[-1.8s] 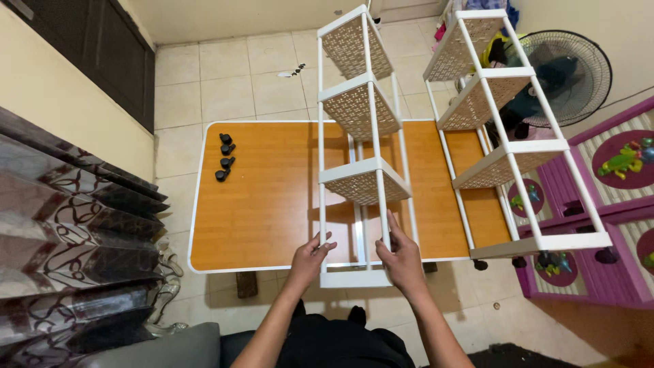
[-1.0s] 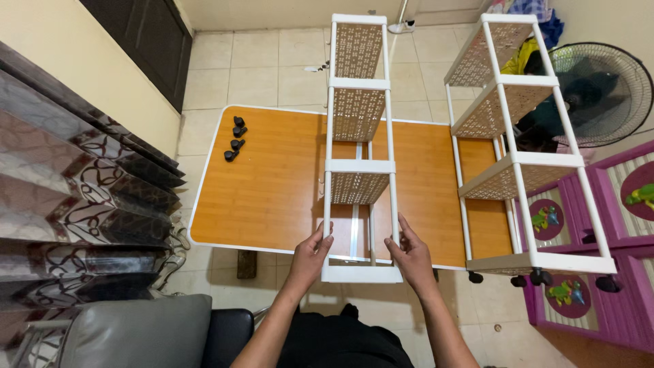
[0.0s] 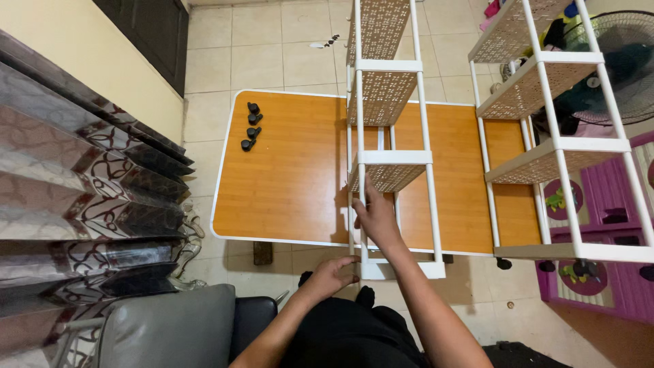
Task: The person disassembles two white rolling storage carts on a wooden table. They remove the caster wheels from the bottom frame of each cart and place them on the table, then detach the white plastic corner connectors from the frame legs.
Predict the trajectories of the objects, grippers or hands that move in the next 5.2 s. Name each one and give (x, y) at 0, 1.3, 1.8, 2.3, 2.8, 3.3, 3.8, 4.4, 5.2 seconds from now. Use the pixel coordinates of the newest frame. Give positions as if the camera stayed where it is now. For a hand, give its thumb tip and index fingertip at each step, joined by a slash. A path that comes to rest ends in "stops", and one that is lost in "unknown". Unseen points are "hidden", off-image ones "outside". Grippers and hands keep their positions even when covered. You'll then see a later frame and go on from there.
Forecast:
white four-tier storage cart: (388, 143) (392, 157) (406, 167) (411, 174) (407, 172) (407, 172) (404, 172) (401, 173) (407, 172)
left hand: (358, 279)/(361, 261) (388, 292)/(396, 273) (413, 301)/(417, 281) (387, 280)/(397, 266) (359, 220)/(354, 204) (365, 195)/(368, 180) (392, 208)/(395, 189) (399, 207)/(399, 194) (409, 204)/(407, 191)
right hand: (355, 201)/(367, 173) (448, 210)/(450, 191) (464, 219)/(465, 203) (471, 230)/(471, 216) (464, 247)/(469, 228) (425, 222)/(428, 210) (437, 208)/(443, 199) (434, 207)/(436, 200) (429, 200)/(431, 194)

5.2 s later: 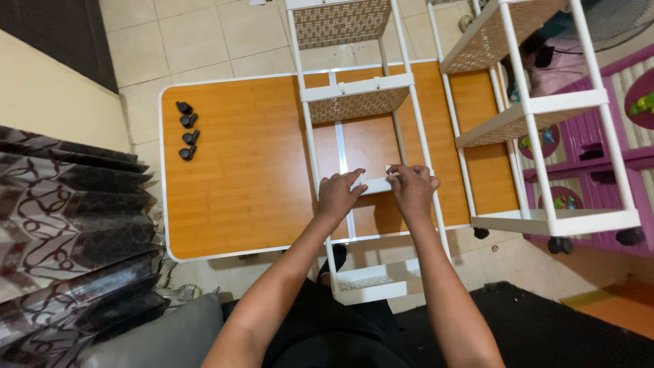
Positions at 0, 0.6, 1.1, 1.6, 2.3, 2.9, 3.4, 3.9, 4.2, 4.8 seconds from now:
white four-tier storage cart: (365, 146) (359, 141) (359, 141) (359, 141) (359, 141) (359, 141) (359, 141) (359, 141) (359, 141) (352, 155)
small white plastic hook: (362, 178) (299, 174) (210, 153) (203, 138) (215, 136) (219, 136) (211, 130) stops
small white plastic hook: (389, 171) (313, 172) (222, 145) (218, 133) (227, 130) (225, 130) (220, 127) stops
left hand: (366, 187)/(364, 172) (298, 183)/(294, 164) (201, 157)/(196, 140) (191, 133)/(189, 119) (202, 131)/(201, 115) (202, 131)/(200, 113) (194, 136)/(183, 111) (274, 129)/(270, 108) (306, 120)/(305, 94) (299, 118)/(302, 101)
right hand: (388, 178)/(390, 171) (309, 177)/(309, 167) (208, 148)/(208, 142) (207, 130)/(208, 126) (210, 127)/(212, 121) (210, 126)/(210, 118) (203, 125)/(206, 118) (304, 136)/(304, 129) (351, 177)/(348, 164) (375, 199)/(360, 188)

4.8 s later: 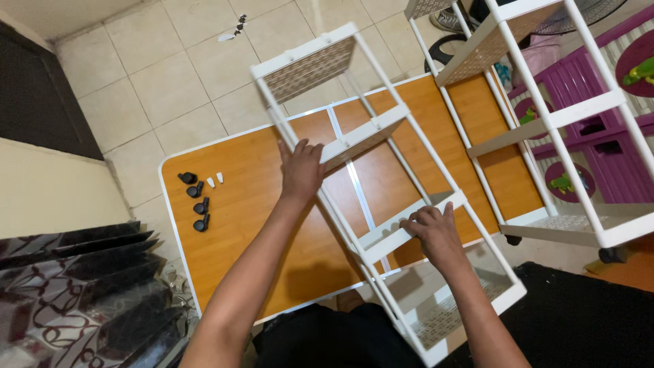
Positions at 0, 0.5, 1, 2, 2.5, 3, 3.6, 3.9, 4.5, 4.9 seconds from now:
white four-tier storage cart: (380, 189) (375, 203) (391, 208) (390, 217) (391, 215) (392, 220) (391, 214) stops
small white plastic hook: (345, 141) (345, 141) (345, 141) (347, 200) (346, 200) (344, 198) (341, 195) (298, 219) (207, 243) (201, 232)
small white plastic hook: (376, 124) (376, 124) (376, 124) (366, 170) (365, 169) (362, 168) (359, 172) (321, 199) (205, 243) (203, 224)
left hand: (322, 165)/(321, 147) (319, 215)/(310, 198) (336, 223)/(326, 206) (353, 205)/(338, 194) (352, 204)/(340, 193) (352, 200)/(339, 192) (349, 203)/(337, 187) (308, 223)/(296, 206) (215, 251)/(204, 235) (207, 239)/(201, 222)
right hand: (420, 233)/(402, 224) (436, 239)/(415, 235) (446, 250)/(426, 243) (373, 180)/(362, 164) (370, 180)/(358, 164) (362, 178)/(355, 161) (359, 183)/(354, 163) (326, 210)/(319, 190) (224, 249)/(217, 230) (226, 232)/(216, 217)

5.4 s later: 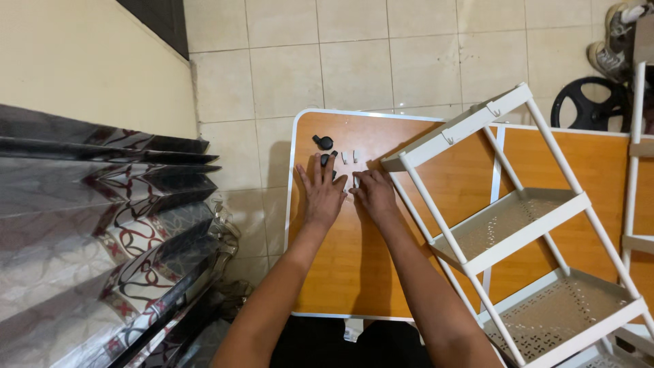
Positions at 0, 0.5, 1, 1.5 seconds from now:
left hand: (344, 195)/(345, 178) (343, 187)/(342, 171) (344, 191)/(341, 171) (363, 187)/(361, 172)
right hand: (353, 190)/(355, 173) (350, 187)/(352, 166) (353, 190)/(363, 168) (385, 213)/(387, 193)

